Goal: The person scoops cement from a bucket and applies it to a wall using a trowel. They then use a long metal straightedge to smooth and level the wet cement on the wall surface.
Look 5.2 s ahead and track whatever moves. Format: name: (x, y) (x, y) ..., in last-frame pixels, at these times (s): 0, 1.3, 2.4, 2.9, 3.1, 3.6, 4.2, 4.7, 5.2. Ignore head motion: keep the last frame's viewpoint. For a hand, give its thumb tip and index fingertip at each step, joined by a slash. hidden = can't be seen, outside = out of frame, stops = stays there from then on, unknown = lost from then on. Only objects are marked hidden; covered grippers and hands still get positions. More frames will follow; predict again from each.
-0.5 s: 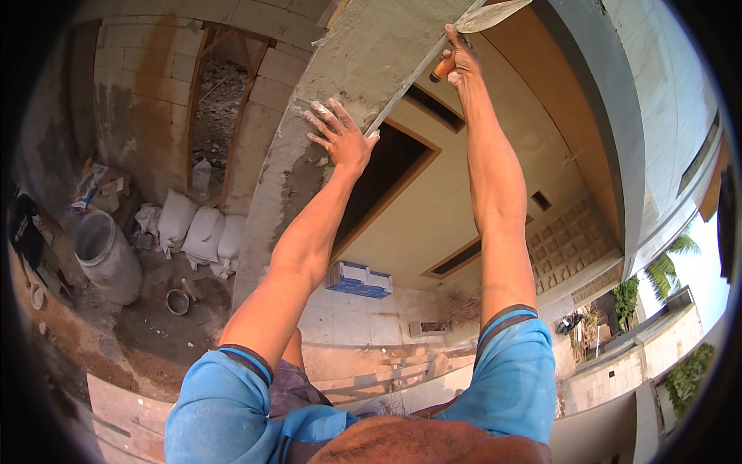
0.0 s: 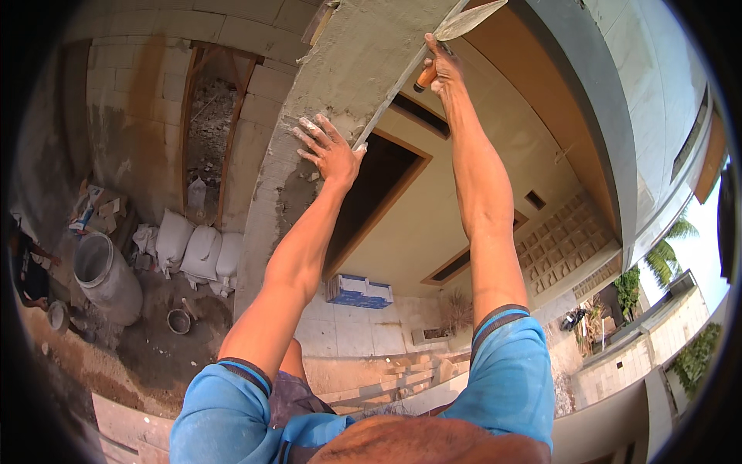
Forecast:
pointed metal trowel with orange handle: (454, 32) (402, 331) (368, 304) (361, 309) (365, 309) (365, 308) (358, 310) (358, 304) (440, 216)
left hand: (363, 149)/(316, 117) (362, 151)/(318, 120) (336, 120)/(288, 90) unknown
right hand: (425, 34)/(429, 40) (391, 331)/(395, 333) (367, 307)/(364, 315) (360, 315)/(362, 321) (363, 317)/(366, 322) (361, 314)/(363, 319) (363, 320)/(364, 318) (364, 314)/(365, 314) (442, 251)/(445, 240)

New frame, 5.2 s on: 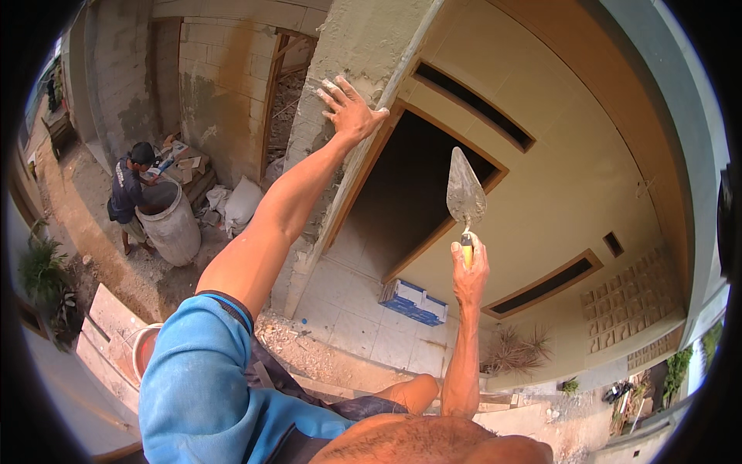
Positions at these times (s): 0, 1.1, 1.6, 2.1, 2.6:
pointed metal trowel with orange handle: (466, 203) (399, 3) outside (436, 298) (389, 321)
right hand: (460, 245)/(470, 236) (413, 21)/(422, 18) outside (432, 321)/(424, 331) (388, 333)/(382, 340)

